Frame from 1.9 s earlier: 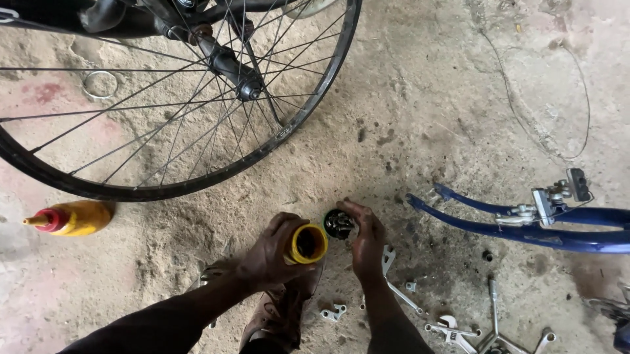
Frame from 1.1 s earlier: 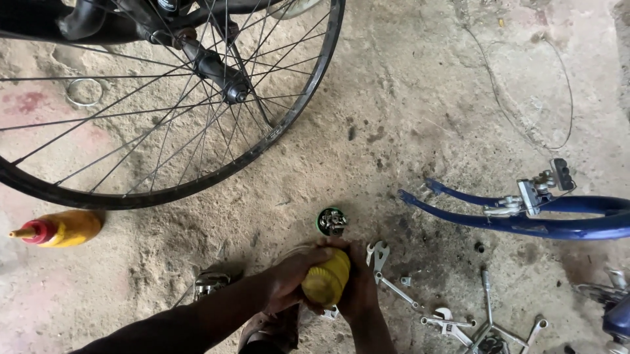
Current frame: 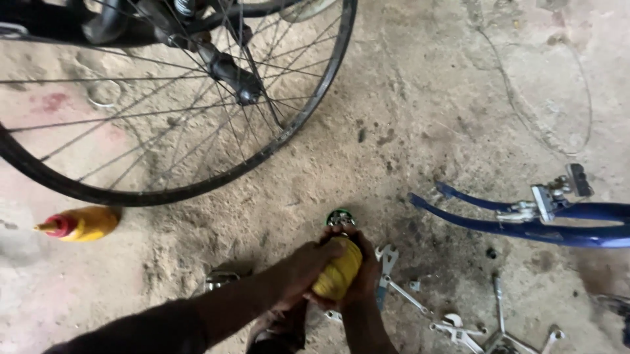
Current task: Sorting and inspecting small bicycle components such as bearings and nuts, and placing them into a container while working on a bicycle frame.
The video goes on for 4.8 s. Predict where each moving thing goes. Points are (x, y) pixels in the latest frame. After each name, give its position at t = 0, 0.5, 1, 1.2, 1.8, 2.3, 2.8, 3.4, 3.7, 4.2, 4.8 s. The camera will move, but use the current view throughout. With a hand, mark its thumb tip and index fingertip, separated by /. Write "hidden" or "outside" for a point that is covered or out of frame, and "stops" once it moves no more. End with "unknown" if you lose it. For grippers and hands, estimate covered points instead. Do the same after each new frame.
yellow plastic jar: (337, 269) (336, 269) (330, 269) (320, 266) (309, 233) (358, 226) (361, 211) (243, 212) stops
handful of mixed silver metal parts: hidden hidden (346, 232) (350, 236) (370, 231) (380, 240) (388, 249) (371, 229) (366, 228) (369, 214) (397, 207)
bunch of black pulley and bearing rings: hidden hidden hidden hidden hidden hidden hidden hidden hidden (341, 216) (345, 204)
left hand: (340, 248)/(349, 267) (334, 244)/(345, 268) (338, 274)/(333, 257) (318, 287)/(329, 248) (313, 259)/(305, 212) (373, 251)/(371, 195) (372, 238)/(364, 175) (256, 230)/(247, 189) (301, 219)/(300, 182) (318, 191)/(355, 172) (318, 180)/(356, 162)
right hand: (357, 239)/(347, 231) (349, 223)/(343, 221) (361, 223)/(350, 215) (360, 220)/(358, 213) (384, 214)/(381, 207) (382, 227)/(385, 215) (361, 235)/(384, 210) (390, 212)/(386, 202) (386, 208)/(379, 194) (400, 199)/(384, 183) (433, 198)/(421, 176)

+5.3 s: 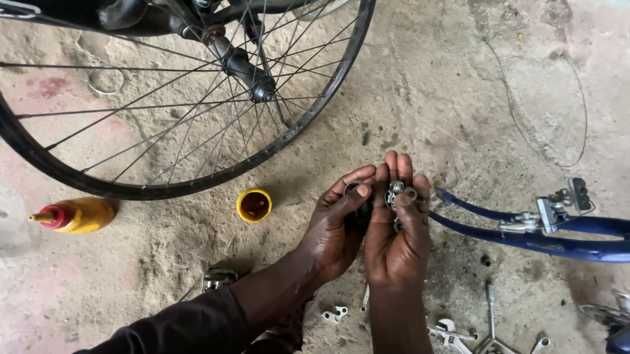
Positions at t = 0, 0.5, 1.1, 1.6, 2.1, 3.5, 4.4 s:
handful of mixed silver metal parts: (398, 202) (401, 200) (397, 207) (397, 208) (397, 234) (384, 218) (382, 219)
bunch of black pulley and bearing rings: (357, 203) (357, 206) (346, 200) (349, 200) (346, 196) (330, 181) (336, 188)
left hand: (369, 191)/(374, 170) (357, 183)/(374, 169) (335, 171)/(362, 160) (344, 177)/(367, 160) (327, 177)/(374, 162) (299, 164)/(354, 147) (308, 170)/(358, 158)
right hand: (405, 199)/(418, 178) (402, 202)/(413, 175) (429, 208)/(412, 172) (452, 210)/(414, 164) (412, 207)/(398, 212) (397, 225)/(388, 202) (389, 225)/(382, 205)

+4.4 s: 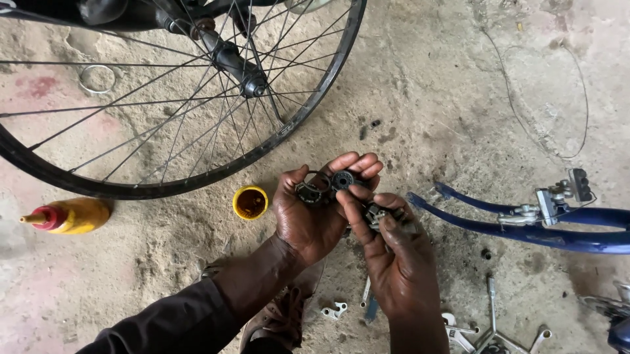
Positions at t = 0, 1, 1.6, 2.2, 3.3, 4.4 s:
handful of mixed silver metal parts: (378, 216) (387, 217) (380, 221) (379, 214) (382, 222) (402, 215)
left hand: (301, 169)/(353, 154) (305, 170)/(356, 156) (303, 170)/(355, 157) (300, 170)/(352, 157) (299, 168)/(353, 155) (302, 171)/(366, 149)
right hand: (385, 222)/(378, 202) (393, 224)/(385, 200) (389, 219)/(374, 189) (382, 230)/(371, 187) (405, 211)/(368, 191) (403, 225)/(398, 190)

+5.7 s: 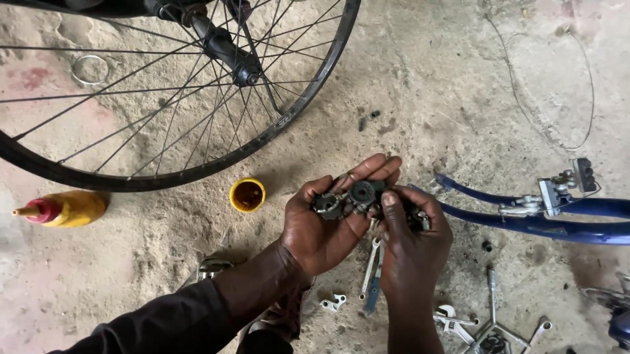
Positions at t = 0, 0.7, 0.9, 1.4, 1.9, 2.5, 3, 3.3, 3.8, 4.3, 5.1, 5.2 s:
handful of mixed silver metal parts: (416, 216) (397, 223) (388, 220) (374, 224) (379, 227) (378, 229) (341, 214) (343, 214) (343, 213) (333, 219) (324, 215) (311, 207)
bunch of black pulley and bearing rings: (348, 199) (344, 193) (334, 197) (234, 172) (237, 174) hidden hidden hidden hidden hidden hidden hidden
left hand: (328, 182)/(382, 159) (322, 177)/(372, 150) (323, 175)/(367, 161) (220, 156)/(240, 166) (229, 164)/(243, 166) (246, 189)/(250, 181) (297, 201)/(331, 193) (311, 183)/(346, 171) (310, 178)/(362, 159) (318, 189)/(362, 168) (313, 187)/(352, 183) (294, 179)/(330, 186)
right hand: (386, 203)/(391, 196) (368, 210)/(371, 209) (356, 205)/(363, 201) (350, 214)/(348, 212) (357, 216)/(355, 213) (356, 216)/(353, 215) (374, 206)/(342, 186) (401, 212)/(377, 175) (440, 214)/(411, 173) (409, 212)/(402, 175) (355, 229)/(331, 197) (371, 221)/(362, 199)

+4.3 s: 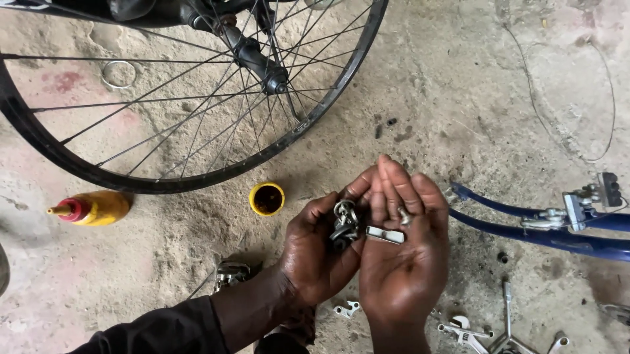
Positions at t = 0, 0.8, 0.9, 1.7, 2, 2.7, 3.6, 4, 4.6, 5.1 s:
handful of mixed silver metal parts: (346, 224) (338, 222) (326, 214) hidden hidden hidden hidden hidden hidden hidden
left hand: (333, 196)/(376, 176) (328, 194)/(366, 191) (310, 186)/(345, 194) (299, 196)/(284, 195) (289, 197)/(284, 189) (466, 226)/(506, 304) unknown
right hand: (421, 218)/(415, 181) (368, 233)/(346, 203) (384, 227)/(376, 205) (383, 232)/(381, 227) (344, 235)/(375, 214) (456, 351)/(519, 282) unknown

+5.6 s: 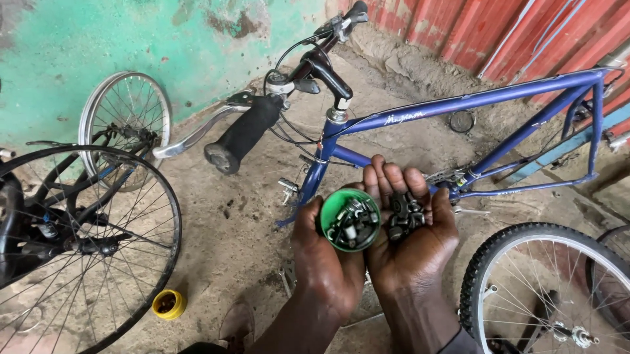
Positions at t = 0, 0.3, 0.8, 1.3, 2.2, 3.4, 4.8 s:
green cap holding small hardware: (350, 219) (337, 205) (334, 208) (342, 198) (329, 193) (351, 198) (326, 202)
handful of bolts and nuts: (405, 214) (390, 227) (405, 216) (402, 211) (396, 211) (383, 228) (378, 226)
left hand: (316, 201)/(350, 187) (286, 188)/(341, 177) (287, 193)/(330, 179) (350, 196)/(337, 165) (299, 183)/(319, 162) (330, 191)/(355, 165) (294, 191)/(319, 176)
right hand: (447, 188)/(412, 178) (423, 197)/(393, 187) (443, 189)/(418, 181) (470, 191)/(415, 168) (480, 189)/(407, 145) (414, 194)/(380, 182) (413, 209)/(389, 190)

